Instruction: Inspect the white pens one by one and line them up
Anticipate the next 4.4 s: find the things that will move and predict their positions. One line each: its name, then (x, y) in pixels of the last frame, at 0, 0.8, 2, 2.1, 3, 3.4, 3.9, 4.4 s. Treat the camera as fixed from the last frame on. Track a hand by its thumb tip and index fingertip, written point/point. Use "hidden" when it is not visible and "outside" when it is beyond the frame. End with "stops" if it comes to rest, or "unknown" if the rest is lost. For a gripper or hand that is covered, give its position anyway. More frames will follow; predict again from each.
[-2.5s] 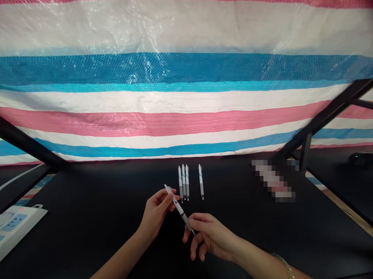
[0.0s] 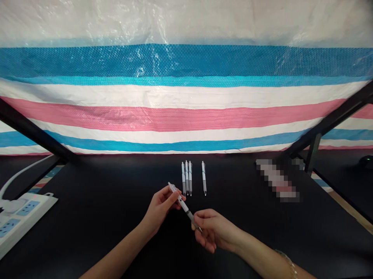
white pen with grey grip: (185, 207) (181, 198) (182, 213) (183, 213) (181, 209) (179, 190) (182, 181) (182, 181)
left hand: (179, 192)/(181, 194) (176, 189)/(177, 189) (183, 196)/(178, 186) (183, 195)/(178, 186) (180, 191)/(177, 182) (179, 175)/(176, 167) (181, 189)/(178, 175) (180, 196)/(178, 177)
right hand: (193, 216)/(193, 228) (196, 208)/(195, 216) (193, 212)/(187, 219) (194, 213)/(188, 219) (194, 213)/(189, 217) (195, 213)/(190, 216) (206, 194)/(210, 195) (208, 187)/(213, 196)

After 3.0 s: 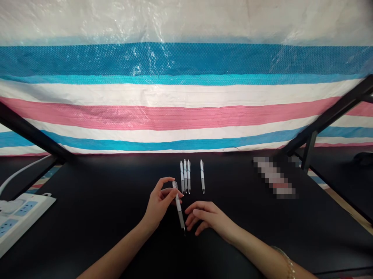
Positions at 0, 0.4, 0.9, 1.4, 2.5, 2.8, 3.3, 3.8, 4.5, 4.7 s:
white pen with grey grip: (179, 207) (177, 188) (180, 179) stops
white pen with grey grip: (202, 177) (202, 177) (202, 177) (203, 176) (180, 206) stops
left hand: (178, 189)/(175, 180) (177, 174)/(174, 165) (179, 187)/(176, 174) (178, 193)/(177, 175) (175, 191)/(180, 194) (177, 194)/(180, 195) (173, 192)/(178, 194) (174, 195)/(177, 196) (171, 192)/(175, 192) (170, 191)/(174, 192)
right hand: (192, 210)/(187, 214) (193, 210)/(188, 213) (204, 192)/(208, 192) (206, 184)/(212, 193) (188, 216)/(192, 238) (191, 215)/(197, 229) (191, 214)/(186, 235) (189, 221)/(195, 235) (192, 209)/(190, 231) (193, 209)/(191, 223)

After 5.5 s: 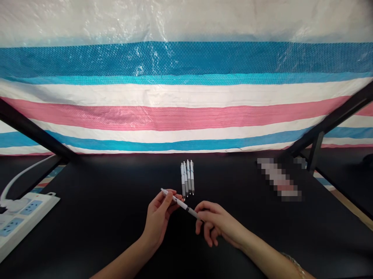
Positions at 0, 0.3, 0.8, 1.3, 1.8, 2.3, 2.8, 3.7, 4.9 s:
white pen with grey grip: (181, 204) (179, 202) (171, 194) (183, 207) (180, 205) (181, 206) (181, 205) stops
left hand: (172, 192)/(176, 192) (170, 191)/(174, 191) (157, 182)/(161, 183) (175, 194)/(178, 195) (171, 194)/(175, 194) (172, 194)/(176, 195) (171, 193)/(175, 194) (174, 194)/(178, 195) (176, 197)/(177, 195)
right hand: (197, 214)/(196, 217) (197, 226)/(201, 221) (201, 224)/(206, 216) (197, 226)/(203, 219) (195, 214)/(192, 222) (195, 215)/(197, 229) (195, 213)/(197, 227) (198, 208)/(206, 236) (199, 204)/(194, 228)

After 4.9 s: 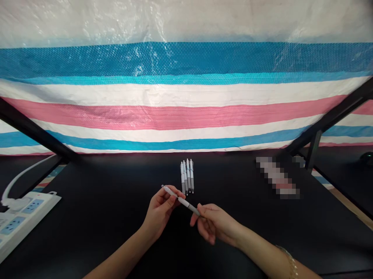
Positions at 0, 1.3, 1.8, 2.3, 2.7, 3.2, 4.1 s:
white pen with grey grip: (182, 178) (182, 178) (182, 178) (182, 178) (182, 178) (183, 181) (198, 181)
white pen with grey grip: (183, 201) (182, 211) (180, 208) (180, 193) (178, 181) (180, 184) (195, 180)
bunch of three white pens: (188, 177) (188, 177) (188, 177) (188, 177) (188, 177) (190, 178) (204, 179)
left hand: (176, 195)/(177, 193) (180, 196)/(177, 182) (177, 192)/(173, 181) (177, 179)/(172, 167) (178, 172)/(176, 161) (184, 203)/(189, 180) (202, 200)/(206, 192)
right hand: (198, 201)/(193, 225) (198, 203)/(190, 215) (198, 203)/(190, 215) (198, 203)/(190, 212) (200, 202)/(192, 206) (202, 202)/(192, 191) (210, 202)/(201, 191)

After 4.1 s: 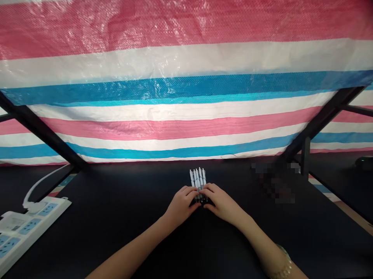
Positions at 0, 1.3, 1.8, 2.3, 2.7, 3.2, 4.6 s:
white pen with grey grip: (193, 185) (194, 182) (193, 186) (189, 196) (186, 194) (190, 200) (188, 197)
left hand: (200, 204)/(203, 195) (185, 186)/(187, 182) (180, 182)/(182, 179) (190, 187)/(189, 181) (186, 183)/(190, 183) (191, 192)/(192, 191) (191, 191)/(190, 192)
right hand: (207, 206)/(199, 195) (206, 205)/(195, 202) (194, 209)/(194, 212) (191, 227)/(189, 232) (196, 206)/(186, 207) (191, 213)/(190, 226) (191, 208)/(194, 222)

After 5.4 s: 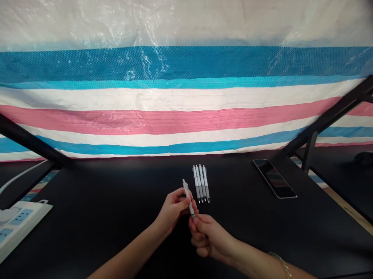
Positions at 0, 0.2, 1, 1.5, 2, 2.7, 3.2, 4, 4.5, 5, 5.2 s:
white pen with grey grip: (190, 204) (189, 205) (187, 203) (186, 202) (186, 201) (180, 195) (188, 203) stops
left hand: (193, 197)/(191, 198) (191, 193)/(191, 195) (189, 190)/(189, 193) (187, 187)/(188, 190) (187, 186)/(188, 188) (180, 180)/(180, 182) (191, 195)/(189, 195) (189, 193)/(188, 193) stops
right hand: (191, 218)/(195, 228) (194, 212)/(184, 226) (192, 215)/(185, 223) (193, 215)/(186, 222) (188, 231)/(191, 231) (188, 236)/(190, 234) (190, 225)/(194, 228) (191, 217)/(183, 227) (190, 220)/(188, 223) (193, 213)/(185, 223) (190, 220)/(190, 224)

